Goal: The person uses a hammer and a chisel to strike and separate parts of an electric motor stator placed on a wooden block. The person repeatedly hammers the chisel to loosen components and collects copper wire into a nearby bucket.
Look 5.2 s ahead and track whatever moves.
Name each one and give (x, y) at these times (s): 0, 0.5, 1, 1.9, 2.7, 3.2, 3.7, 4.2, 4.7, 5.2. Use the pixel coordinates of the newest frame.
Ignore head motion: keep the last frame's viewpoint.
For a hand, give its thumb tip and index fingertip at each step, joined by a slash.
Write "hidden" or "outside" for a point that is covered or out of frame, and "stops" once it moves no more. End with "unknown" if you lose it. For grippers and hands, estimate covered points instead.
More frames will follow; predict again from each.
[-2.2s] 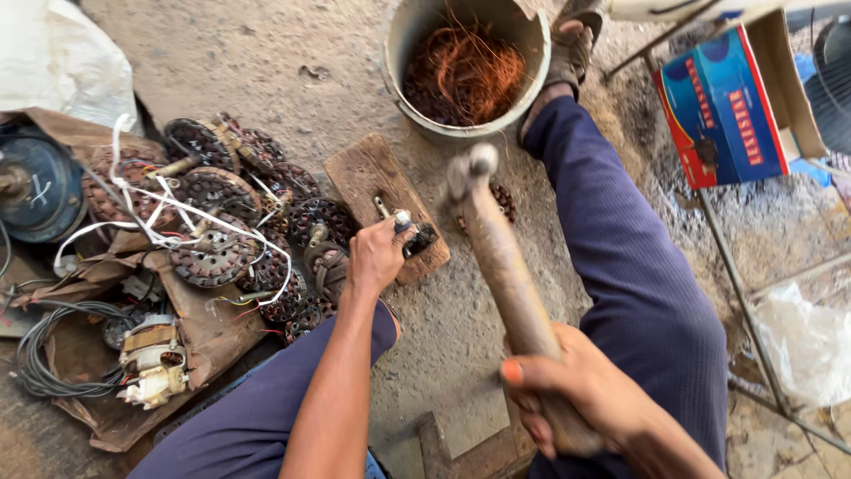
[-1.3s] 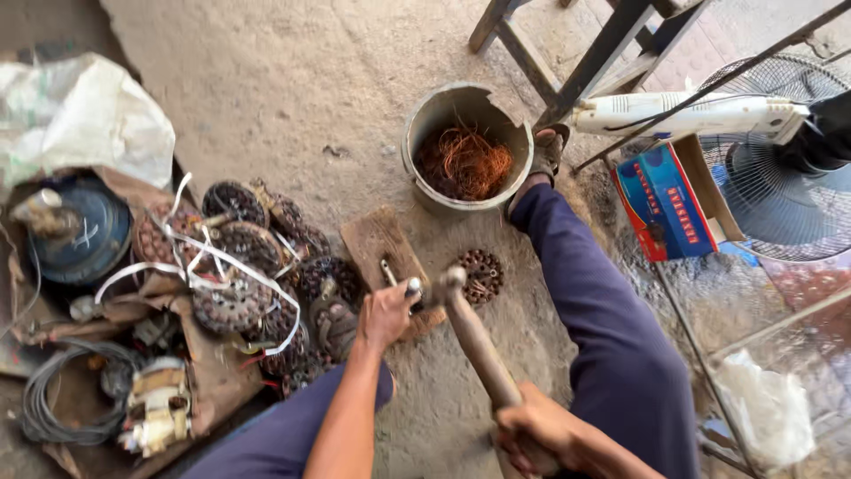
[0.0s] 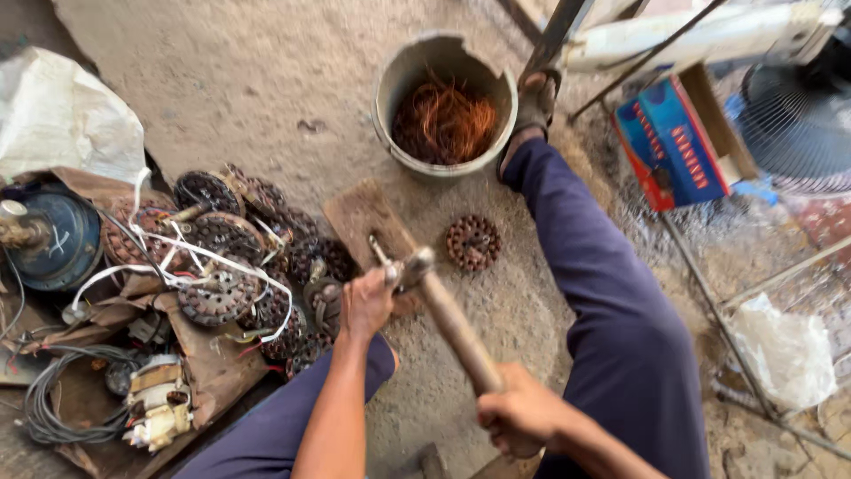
hammer with wooden handle: (459, 335) (495, 334) (466, 320) (507, 328) (504, 260) (510, 306) (490, 311) (449, 292) (464, 281) (469, 281)
chisel with blue grip: (392, 277) (353, 257) (399, 271) (393, 275) (417, 262) (416, 265) (408, 262) (403, 256) (405, 256) (406, 266)
left hand: (393, 277)/(391, 267) (379, 263)/(380, 258) (400, 273)/(395, 260) (403, 272)/(400, 260) (410, 260)/(415, 246) (414, 262)/(415, 245) (413, 262)/(408, 249) (403, 258)/(400, 258) (409, 263)/(402, 255) (395, 271)/(401, 256)
right hand: (481, 409)/(483, 395) (502, 397)/(503, 402) (470, 400)/(476, 393) (508, 402)/(515, 401) (532, 399)/(539, 378) (567, 412)/(568, 404) (534, 392)/(536, 381) (492, 379)/(488, 364) (482, 348)/(492, 348) (497, 391)/(508, 379)

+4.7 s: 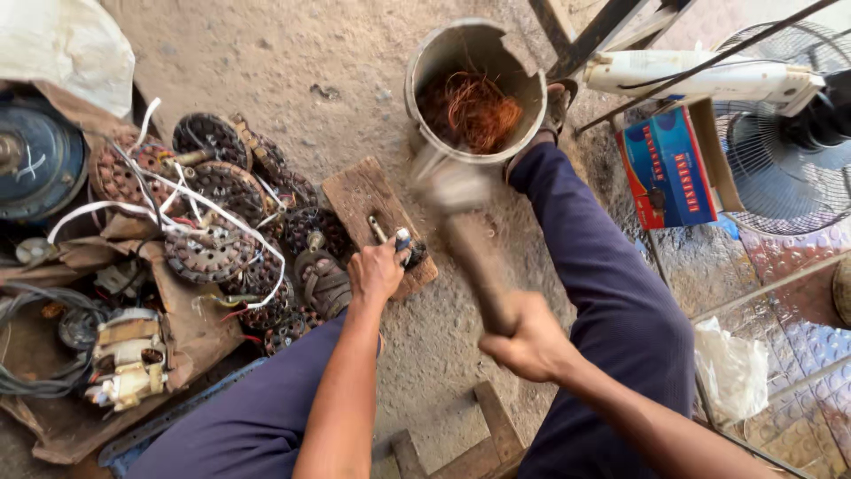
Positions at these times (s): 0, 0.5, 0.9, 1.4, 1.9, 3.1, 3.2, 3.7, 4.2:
hammer with wooden handle: (479, 270) (489, 269) (479, 292) (483, 338) (490, 319) (480, 323) (479, 322) (484, 323) (462, 309)
chisel with blue grip: (402, 242) (401, 252) (396, 251) (394, 229) (343, 238) (383, 238) (386, 238) (393, 248) (390, 253)
left hand: (406, 249)/(398, 240) (390, 256)/(397, 241) (407, 255)/(396, 246) (405, 234)/(389, 249) (377, 250)/(358, 244) (398, 245)/(392, 238) (403, 245)/(396, 236) (403, 251)/(393, 237) (398, 253)/(395, 237)
right hand: (490, 337)/(498, 337) (508, 377)/(517, 367) (505, 362)/(509, 356) (492, 386)/(495, 391) (482, 342)/(484, 345) (474, 350)/(476, 352) (473, 350)/(475, 354) (479, 352)/(478, 361) (472, 379)/(484, 381)

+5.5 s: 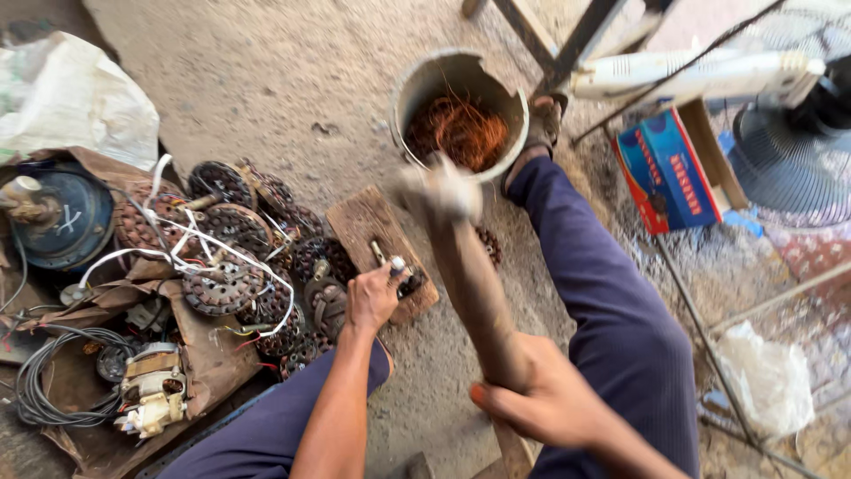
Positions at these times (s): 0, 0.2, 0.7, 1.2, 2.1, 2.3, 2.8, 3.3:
hammer with wooden handle: (476, 293) (478, 307) (482, 336) (487, 343) (468, 303) (564, 183) (508, 311) (453, 308)
chisel with blue grip: (396, 270) (404, 269) (405, 270) (364, 266) (410, 276) (416, 266) (400, 268) (381, 266)
left hand: (407, 270)/(398, 259) (413, 266)/(405, 254) (403, 266)/(396, 262) (388, 267)/(387, 261) (410, 273)/(409, 265) (402, 267)/(410, 250) (419, 263)/(403, 264) (402, 259)/(381, 281)
right hand: (470, 389)/(487, 382) (493, 382)/(514, 375) (494, 410)/(489, 401) (496, 393)/(499, 400) (510, 386)/(515, 371) (514, 360)/(516, 327) (543, 388)/(546, 377) (477, 365)/(476, 358)

